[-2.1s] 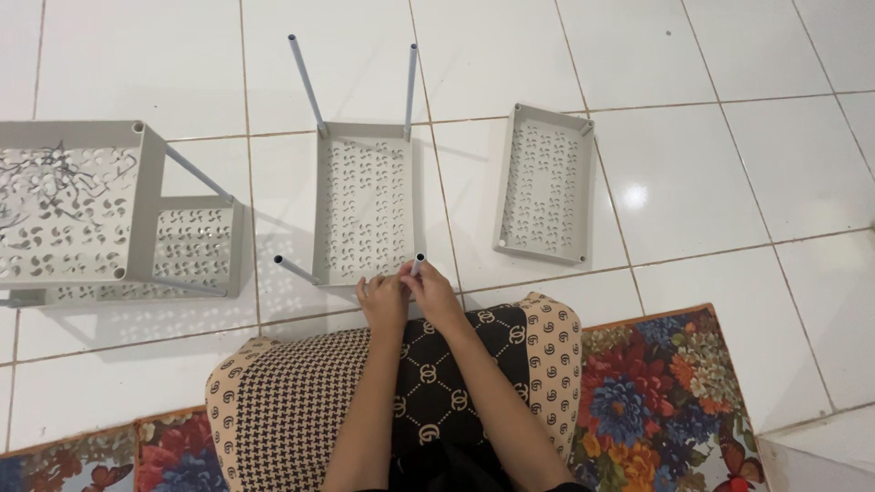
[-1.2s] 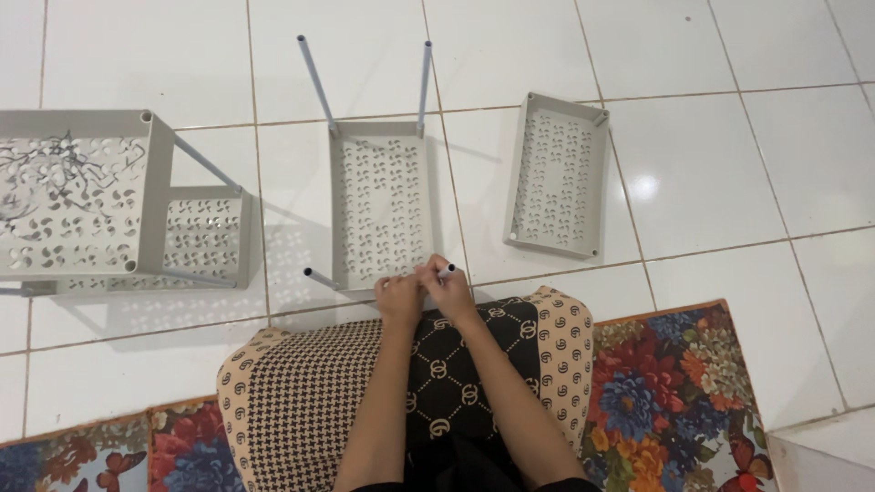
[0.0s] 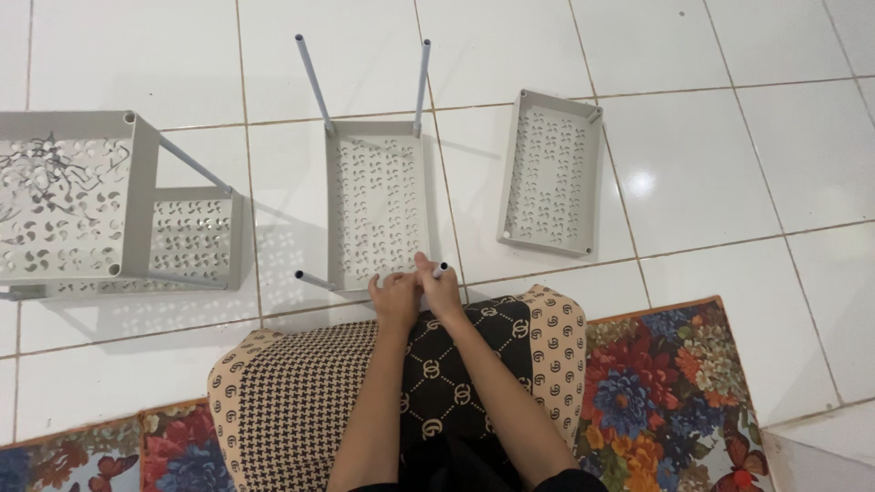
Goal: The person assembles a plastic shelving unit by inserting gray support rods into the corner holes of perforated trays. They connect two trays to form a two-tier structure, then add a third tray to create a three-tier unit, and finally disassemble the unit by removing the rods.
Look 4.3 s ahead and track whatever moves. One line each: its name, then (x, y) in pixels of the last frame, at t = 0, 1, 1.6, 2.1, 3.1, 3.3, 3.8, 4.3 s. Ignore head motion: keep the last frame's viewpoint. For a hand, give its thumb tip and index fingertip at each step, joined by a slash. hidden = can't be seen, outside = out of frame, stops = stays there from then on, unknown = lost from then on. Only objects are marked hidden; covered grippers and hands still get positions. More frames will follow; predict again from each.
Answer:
blue-gray support rod: (437, 272) (432, 264) (436, 278) (441, 271) (436, 279) (438, 283) (471, 238) (491, 215)
left hand: (418, 287)/(419, 281) (413, 279)/(413, 276) (415, 286)/(421, 281) (423, 285)/(423, 280) (418, 290)/(419, 288) (421, 291)/(419, 293) (419, 291)/(422, 291) (466, 238)/(448, 206)
right hand: (417, 258)/(416, 274) (416, 259)/(420, 259) (420, 265)/(419, 283) (423, 270)/(431, 266) (424, 277)/(428, 278) (425, 266)/(426, 290) (468, 229)/(465, 253) (528, 208)/(509, 218)

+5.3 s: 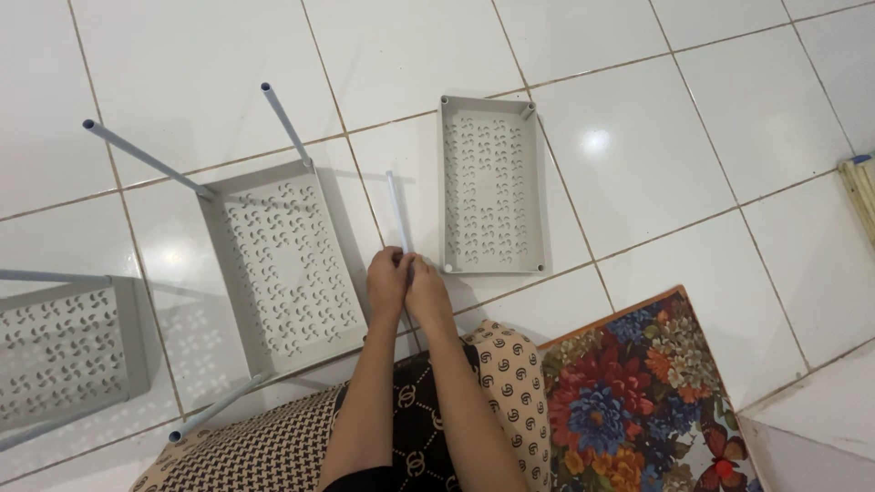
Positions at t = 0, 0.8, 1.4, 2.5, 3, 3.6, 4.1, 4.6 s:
small gray perforated tray: (284, 271) (284, 271) (327, 267) (318, 264) (286, 285) (286, 285) (288, 283) (307, 289)
blue-gray support rod: (399, 221) (404, 251) (404, 251) (404, 251) (404, 251) (389, 208) (404, 238) (404, 238)
blue-gray support rod: (216, 407) (249, 406) (329, 373) (410, 431) (401, 252) (394, 208) (395, 231) (398, 337)
left hand: (411, 253)/(401, 253) (241, 396)/(240, 384) (329, 377)/(326, 349) (307, 369)/(299, 339) (425, 293)/(417, 273) (404, 259)/(397, 243) (359, 292)/(329, 266) (332, 340)/(323, 316)
right hand: (413, 276)/(418, 255) (293, 393)/(289, 350) (319, 351)/(316, 362) (427, 261)/(437, 304) (411, 256)/(419, 234) (406, 249)/(414, 232) (397, 259)/(403, 241) (415, 273)/(438, 253)

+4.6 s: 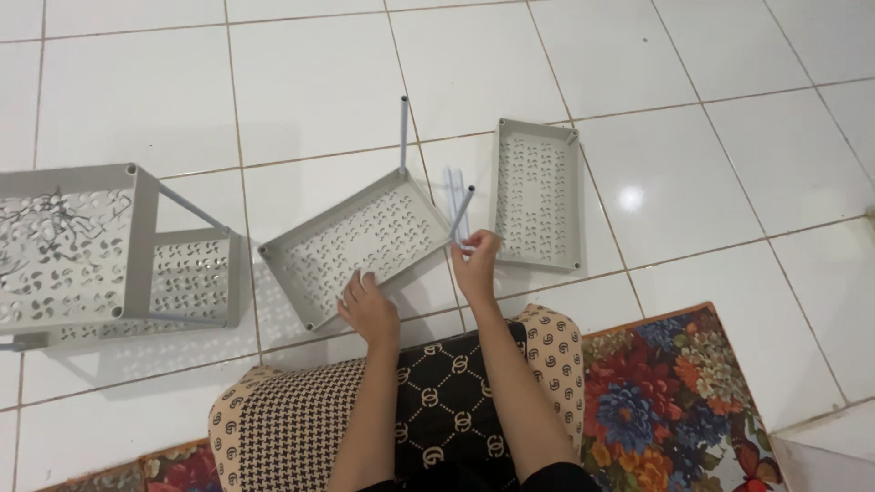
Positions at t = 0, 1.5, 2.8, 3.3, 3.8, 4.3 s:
small gray perforated tray: (358, 250) (360, 220) (347, 201) stops
blue-gray support rod: (453, 205) (453, 205) (453, 205) (453, 205) (436, 187) (463, 175)
blue-gray support rod: (461, 195) (461, 195) (461, 195) (461, 195) (461, 195) (493, 147)
blue-gray support rod: (462, 213) (393, 290) (516, 215) (462, 210) (442, 189) (468, 176)
left hand: (376, 296)/(370, 273) (393, 298)/(385, 284) (386, 280)/(371, 263) (462, 236)/(457, 224) (454, 230)/(441, 230) (455, 240)/(453, 229)
right hand: (451, 244)/(472, 227) (381, 290)/(382, 296) (509, 213)/(501, 228) (462, 213)/(460, 208) (453, 212)/(462, 211) (450, 212)/(451, 197)

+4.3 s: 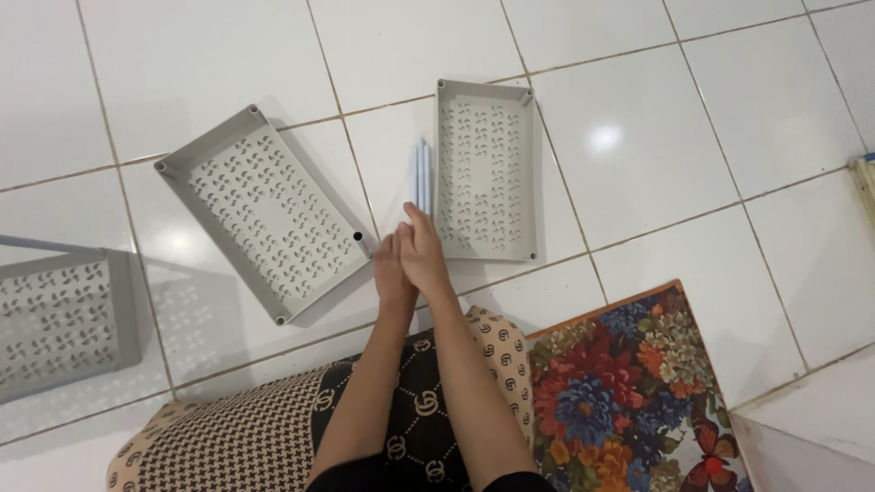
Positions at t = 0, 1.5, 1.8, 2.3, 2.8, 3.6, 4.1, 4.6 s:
small gray perforated tray: (262, 216) (282, 251) (262, 236) (262, 236) (262, 236) (269, 234) (288, 224) (498, 182)
blue-gray support rod: (413, 184) (384, 213) (384, 213) (384, 213) (402, 183) (426, 221) stops
blue-gray support rod: (427, 184) (439, 217) stops
blue-gray support rod: (420, 184) (432, 214) stops
blue-gray support rod: (364, 246) (408, 315) (381, 228) (355, 196) (384, 182) (411, 221) stops
left hand: (414, 251)/(412, 238) (355, 328)/(355, 305) (386, 279)/(368, 250) (368, 244)/(359, 221) (399, 230)/(392, 232) (255, 297)/(215, 284) (255, 304)/(245, 281) (414, 243)/(415, 219)
right hand: (403, 224)/(406, 204) (403, 278)/(404, 310) (383, 227)/(380, 243) (400, 216)/(391, 212) (398, 217)/(392, 216) (339, 282)/(350, 242) (379, 278)/(373, 241) (493, 253)/(519, 237)

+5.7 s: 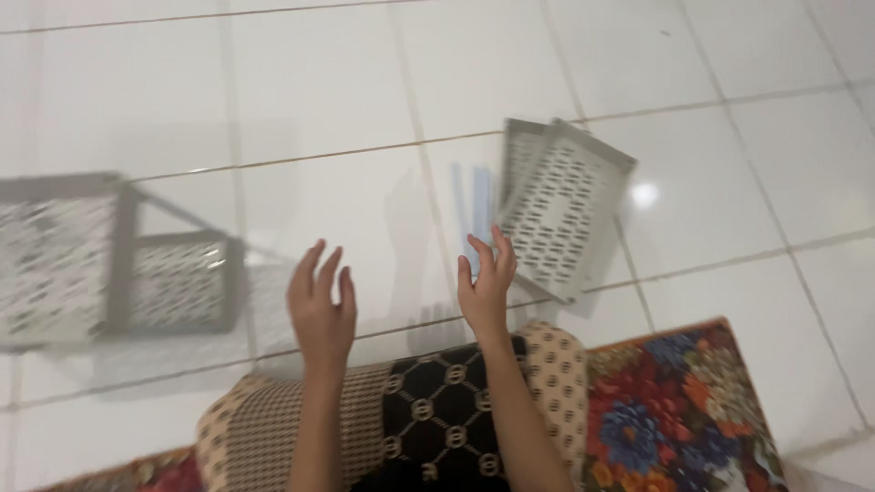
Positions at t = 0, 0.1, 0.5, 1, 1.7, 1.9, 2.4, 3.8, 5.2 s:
two-tier gray rack with black scribbles: (57, 262) (57, 262) (57, 262) (40, 278) (244, 249) (300, 247) (295, 233) (279, 239) (310, 235)
left hand: (348, 271)/(341, 251) (269, 300)/(259, 282) (127, 409)/(98, 392) (127, 397)/(89, 371) (314, 364)/(301, 334) (364, 359)/(356, 329) (382, 340)/(373, 315) (295, 350)/(305, 353) (376, 366)/(346, 374)
right hand: (462, 260)/(470, 240) (411, 270)/(413, 253) (167, 386)/(148, 352) (154, 382)/(123, 356) (366, 320)/(359, 307) (421, 317)/(416, 301) (423, 305)/(419, 287) (409, 280)/(413, 255) (368, 354)/(364, 329)

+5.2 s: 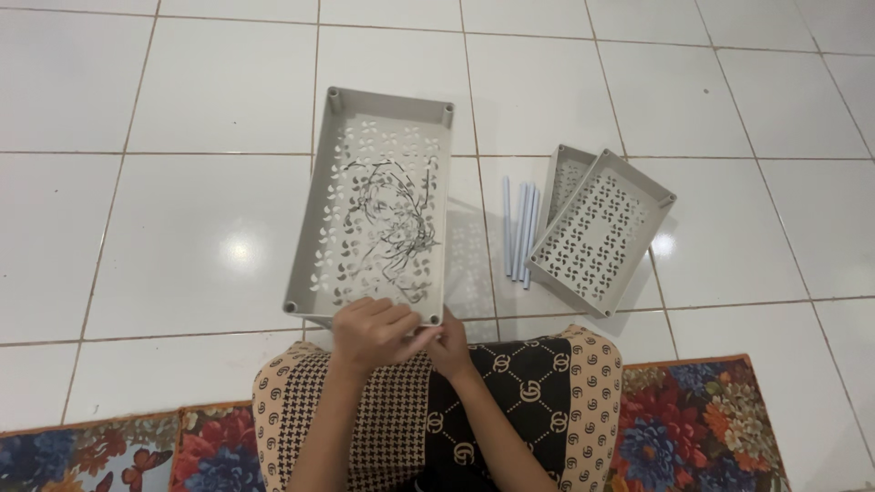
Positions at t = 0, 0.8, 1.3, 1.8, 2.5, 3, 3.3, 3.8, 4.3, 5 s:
two-tier gray rack with black scribbles: (376, 212) (367, 201) (346, 229) (351, 240) (354, 239) (356, 239) (346, 236) (352, 197) (344, 212) (360, 212)
left hand: (439, 324)/(408, 330) (383, 304)/(396, 269) (426, 289)/(406, 268) (497, 290)/(475, 281) (500, 292)/(477, 288) (510, 291)/(483, 289) (491, 289)/(474, 293) (411, 300)/(417, 273) (472, 247)/(453, 272) (460, 278)/(444, 297)
right hand: (420, 323)/(415, 302) (453, 271)/(461, 253) (469, 271)/(462, 264) (477, 286)/(462, 287) (471, 291)/(457, 303) (477, 287)/(464, 301) (461, 292)/(452, 299) (466, 283)/(469, 266) (452, 261)/(441, 267) (455, 282)/(431, 290)

